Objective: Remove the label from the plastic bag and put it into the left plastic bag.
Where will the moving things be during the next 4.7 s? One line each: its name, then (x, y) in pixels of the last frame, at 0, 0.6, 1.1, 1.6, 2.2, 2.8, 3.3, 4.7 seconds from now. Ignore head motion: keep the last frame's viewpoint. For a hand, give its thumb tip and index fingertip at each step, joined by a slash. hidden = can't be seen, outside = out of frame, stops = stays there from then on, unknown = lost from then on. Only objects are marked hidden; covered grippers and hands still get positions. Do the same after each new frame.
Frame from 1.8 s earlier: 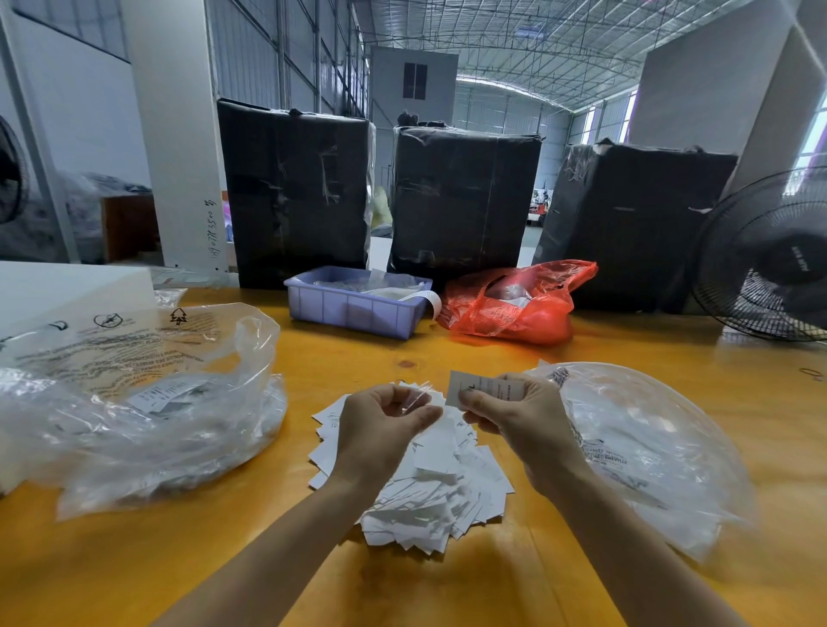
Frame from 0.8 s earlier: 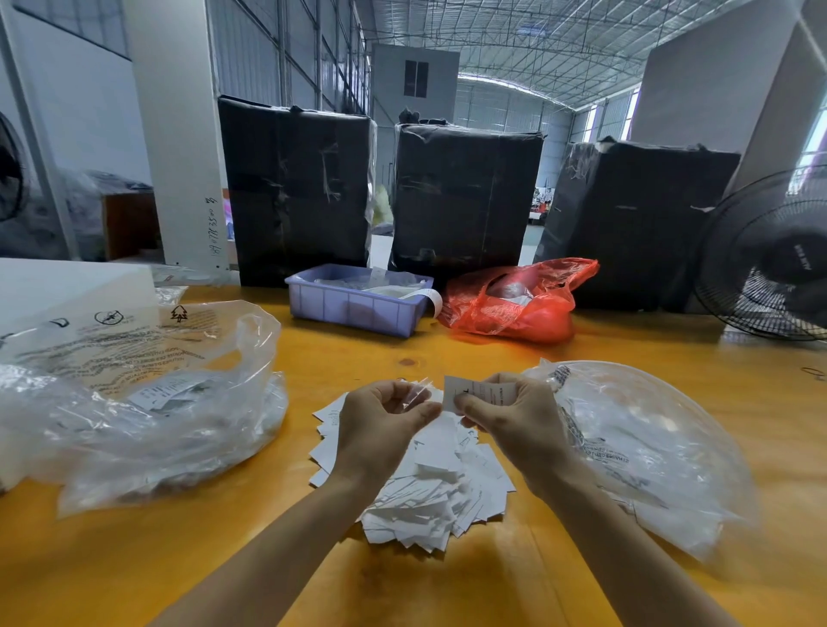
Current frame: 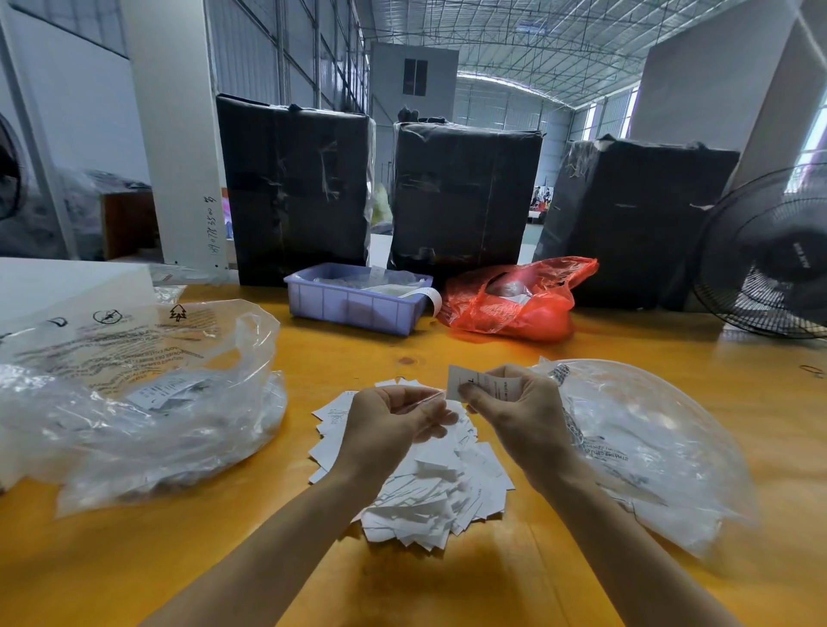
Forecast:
white printed label: (483, 385) (465, 414) (448, 444) (425, 430) (431, 415) (430, 426) (436, 409) (164, 388)
small clear plastic sleeve: (421, 401) (433, 420) (439, 454) (425, 430) (431, 415) (430, 425) (436, 409) (164, 388)
left hand: (444, 400)/(443, 396) (432, 389)/(441, 408) (456, 433)/(457, 436) (440, 402)/(444, 414) (437, 432)/(427, 392) (431, 407)/(422, 385) (430, 419)/(433, 425) (413, 409)/(415, 379)
right hand: (461, 382)/(472, 391) (441, 433)/(454, 414) (444, 449)/(440, 416) (434, 404)/(427, 427) (449, 398)/(444, 380) (443, 412)/(448, 395) (461, 400)/(468, 389) (627, 423)/(628, 442)

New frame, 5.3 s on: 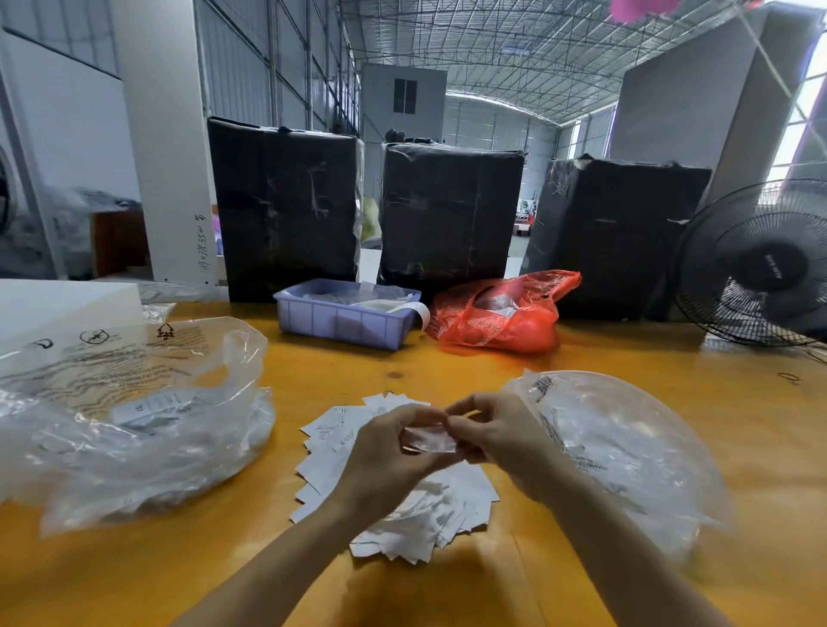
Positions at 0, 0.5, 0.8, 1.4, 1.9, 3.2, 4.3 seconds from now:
small clear plastic sleeve: (433, 440) (415, 434) (420, 434) (419, 442) (412, 443) (403, 445) (401, 411)
left hand: (463, 453)/(450, 408) (413, 415)/(422, 423) (421, 415)/(425, 426) (434, 450)/(414, 426) (418, 446)/(410, 443) (405, 428)/(400, 440) (423, 412)/(413, 415)
right hand: (442, 421)/(442, 422) (420, 420)/(421, 438) (423, 430)/(422, 440) (436, 427)/(434, 426) (420, 443)/(430, 429) (421, 458)/(428, 475) (445, 399)/(444, 402)

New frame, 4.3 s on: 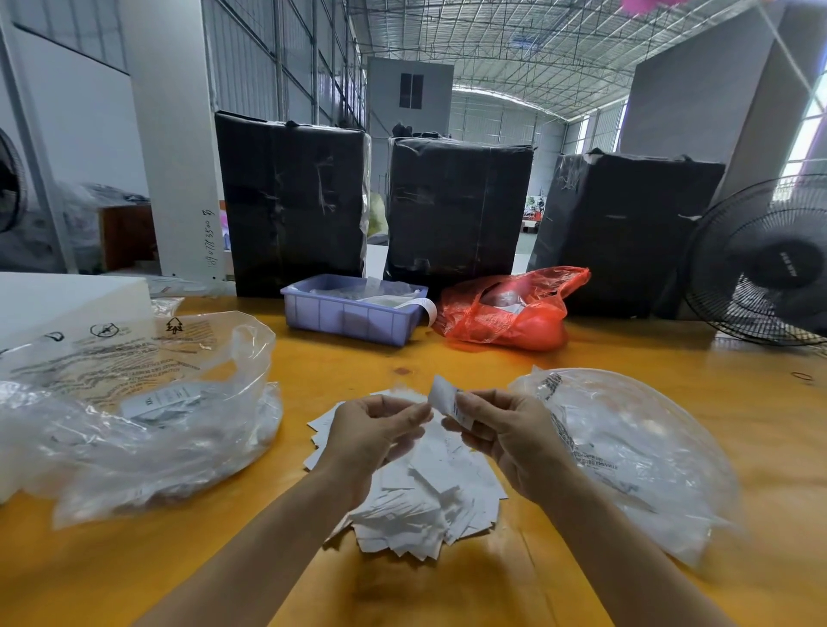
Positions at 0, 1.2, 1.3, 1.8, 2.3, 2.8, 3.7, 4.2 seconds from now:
white printed label: (451, 402) (475, 395) (475, 396) (472, 400) (478, 393) (470, 399) stops
left hand: (432, 408)/(422, 412) (446, 433)/(435, 415) (448, 435)/(437, 418) (447, 435)/(435, 416) (440, 425)/(425, 408) (456, 435)/(435, 414) (449, 436)/(431, 412) (446, 434)/(427, 408)

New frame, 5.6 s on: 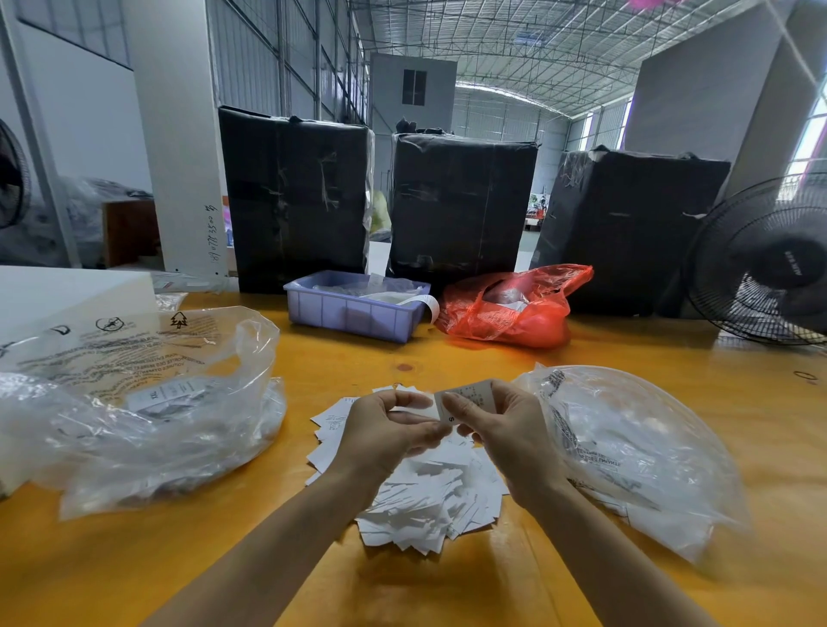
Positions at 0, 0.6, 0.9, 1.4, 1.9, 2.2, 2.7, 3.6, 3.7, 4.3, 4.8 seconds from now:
white printed label: (465, 401) (470, 394) (467, 396) (466, 397) (460, 403) (454, 417) (440, 427) (456, 391) (458, 390) (445, 404) (425, 442)
small clear plastic sleeve: (416, 411) (409, 407) (409, 407) (410, 407) (408, 407) (410, 410) (410, 412) (402, 398) (402, 398) (403, 401) (424, 436)
left hand: (449, 433)/(432, 406) (441, 422)/(416, 398) (442, 421)/(417, 397) (445, 423)/(420, 399) (444, 419)/(418, 396) (439, 427)/(420, 401) (438, 424)/(422, 407) (428, 402)/(410, 389) (428, 402)/(410, 388) (422, 399)/(407, 390) (439, 408)/(435, 415)
right hand: (442, 396)/(454, 402) (445, 398)/(458, 393) (443, 401)/(458, 399) (441, 399)/(454, 398) (437, 409)/(447, 406) (442, 419)/(440, 418) (437, 422)/(435, 414) (458, 389)/(462, 388) (459, 387)/(463, 386) (444, 403)/(449, 402) (435, 414)/(407, 432)

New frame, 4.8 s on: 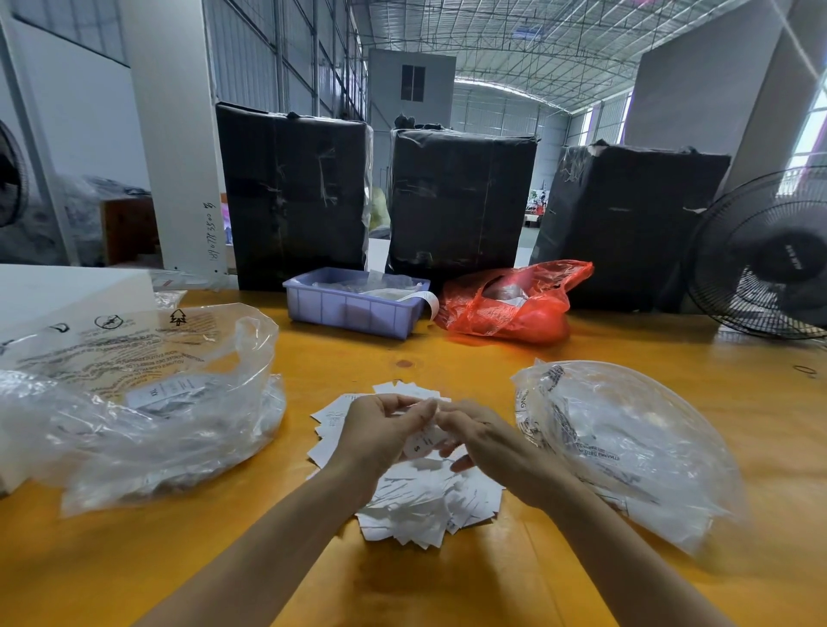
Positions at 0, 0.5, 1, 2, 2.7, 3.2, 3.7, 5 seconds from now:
small clear plastic sleeve: hidden hidden hidden hidden (554, 345) (432, 428) (398, 418) (390, 394)
left hand: (439, 403)/(435, 410) (429, 394)/(430, 397) (422, 425)/(417, 428) (225, 342)/(208, 319) (448, 417)/(446, 419) (432, 411)/(434, 415) (401, 401)/(397, 402) (423, 403)/(405, 389)
right hand: (434, 410)/(406, 428) (428, 405)/(428, 402) (444, 409)/(448, 395) (602, 457)/(614, 461) (574, 340)/(575, 335) (429, 421)/(439, 393) (411, 455)/(413, 437) (452, 395)/(456, 391)

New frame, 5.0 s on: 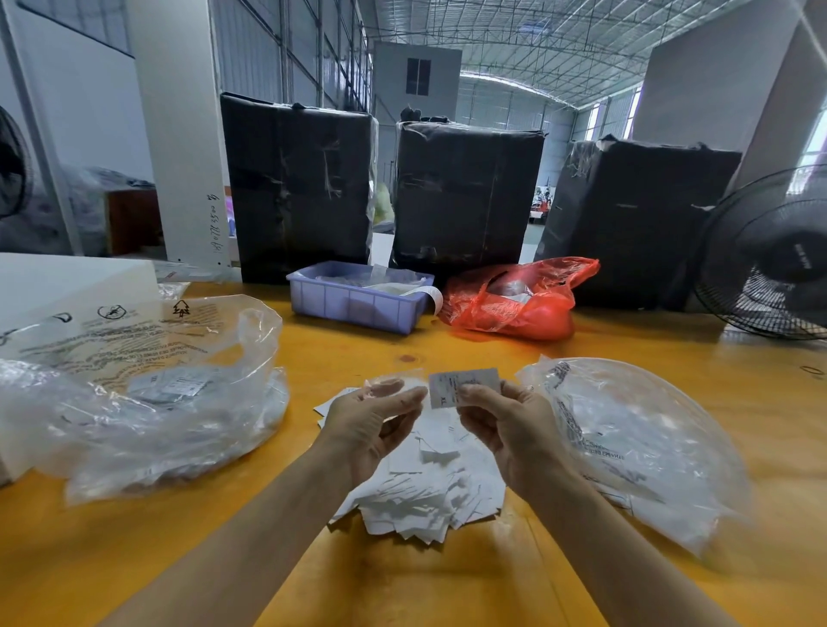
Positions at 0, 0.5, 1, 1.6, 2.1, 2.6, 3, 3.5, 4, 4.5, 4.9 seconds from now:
white printed label: (464, 388) (459, 400) (456, 403) (454, 411) (443, 425) (444, 425) (449, 425) (431, 402) (427, 425) stops
small clear plastic sleeve: (394, 388) (391, 388) (389, 386) (392, 389) (402, 391) (401, 397) (418, 409) (426, 403) (427, 421) stops
left hand: (427, 397)/(409, 383) (423, 391)/(402, 381) (422, 393)/(399, 382) (424, 396)/(402, 384) (429, 406)/(409, 388) (427, 403)/(414, 389) (442, 418)/(432, 401) (437, 410)/(419, 392) (430, 394)/(425, 398) (426, 395)/(425, 406) (426, 427)/(423, 425)
right hand: (456, 390)/(461, 386) (448, 398)/(453, 384) (445, 405)/(447, 388) (440, 411)/(443, 396) (436, 422)/(417, 415) (436, 426)/(444, 383) (435, 421)/(458, 362) (425, 407)/(417, 408) (444, 412)/(442, 380) (448, 404)/(445, 401) (462, 401)/(457, 395)

